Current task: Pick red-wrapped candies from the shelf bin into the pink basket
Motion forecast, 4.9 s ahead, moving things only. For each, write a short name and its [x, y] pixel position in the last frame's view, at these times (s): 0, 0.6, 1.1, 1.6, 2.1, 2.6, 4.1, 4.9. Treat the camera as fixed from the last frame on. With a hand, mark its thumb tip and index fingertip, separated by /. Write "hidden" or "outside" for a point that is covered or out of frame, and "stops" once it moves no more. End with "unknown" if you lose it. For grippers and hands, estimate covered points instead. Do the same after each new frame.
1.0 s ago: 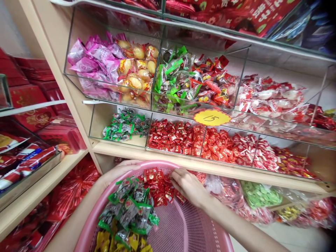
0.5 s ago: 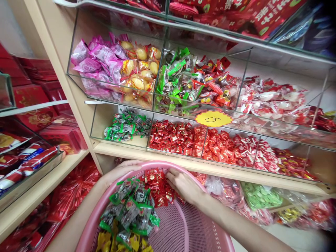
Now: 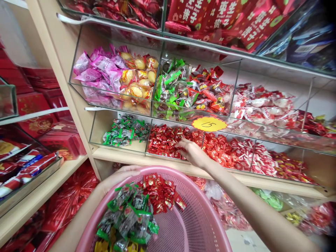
pink plastic basket: [155, 216] [156, 209] [154, 210] [154, 202] [156, 204] [154, 210] [154, 221] [154, 218]
red-wrapped candy: hidden [177, 150] [169, 179] [165, 177] hidden hidden hidden hidden
red-wrapped candy: hidden hidden hidden hidden hidden [178, 151] [170, 186] hidden
right hand: [179, 151]/[174, 150] [180, 153]/[177, 151] [175, 182]/[171, 181] [169, 177]/[170, 178] [173, 156]/[172, 152] [176, 148]/[178, 150] [174, 186]/[173, 190] [164, 155]/[164, 153]

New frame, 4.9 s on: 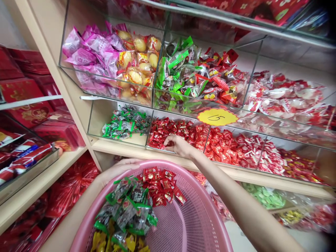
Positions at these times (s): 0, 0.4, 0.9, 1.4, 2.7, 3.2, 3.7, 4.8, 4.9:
pink plastic basket: [153, 212] [153, 214] [154, 216] [153, 219] [152, 223] [153, 225] [153, 215] [154, 209] [154, 211]
red-wrapped candy: hidden [173, 143] [170, 172] [173, 180] hidden hidden hidden hidden hidden
right hand: [165, 149]/[165, 147] [173, 146]/[176, 144] [172, 173]/[171, 174] [176, 184]/[174, 183] unknown

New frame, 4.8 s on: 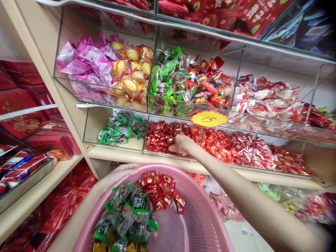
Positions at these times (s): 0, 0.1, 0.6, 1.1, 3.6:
pink plastic basket: [154, 214] [154, 216] [153, 223] [153, 223] [152, 216]
red-wrapped candy: hidden [175, 145] [180, 203] [180, 207] [171, 200]
right hand: [170, 150]/[176, 143] [174, 149]/[179, 144] [185, 213]/[184, 205] [184, 215]/[185, 211] [178, 207]/[170, 201]

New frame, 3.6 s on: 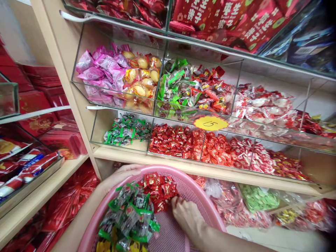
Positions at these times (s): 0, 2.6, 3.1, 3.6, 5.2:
pink plastic basket: [155, 215] hidden [154, 221] [154, 214] [150, 205]
red-wrapped candy: [173, 200] [179, 198] hidden hidden hidden
right hand: [180, 207]/[172, 202] [188, 204]/[182, 200] unknown

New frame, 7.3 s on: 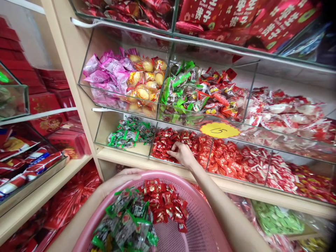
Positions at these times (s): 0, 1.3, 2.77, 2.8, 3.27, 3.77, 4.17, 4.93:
pink plastic basket: [152, 219] [153, 227] [152, 237] [152, 236] [152, 233] [152, 232] [150, 218] [154, 196]
red-wrapped candy: [173, 150] [179, 158] [183, 200] [183, 200] [179, 191] [176, 191] hidden hidden
right hand: [168, 151]/[174, 152] [178, 162]/[180, 158] [190, 204]/[188, 198] [189, 202]/[188, 198] [182, 190]/[182, 190] [183, 190]/[180, 191] [179, 194]/[174, 193] [162, 145]/[161, 139]

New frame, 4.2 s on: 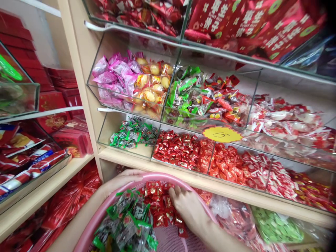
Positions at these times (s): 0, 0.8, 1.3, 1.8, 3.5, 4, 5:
pink plastic basket: [151, 220] [155, 197] [157, 199] hidden [152, 217] [150, 213] [152, 225]
red-wrapped candy: hidden hidden [172, 147] [176, 151] [170, 187] [163, 185] hidden
right hand: [180, 197]/[175, 196] [164, 146]/[164, 141] [172, 149]/[171, 146] [174, 152]/[173, 148] [176, 193]/[173, 189] [170, 190]/[163, 185] [182, 199]/[180, 200]

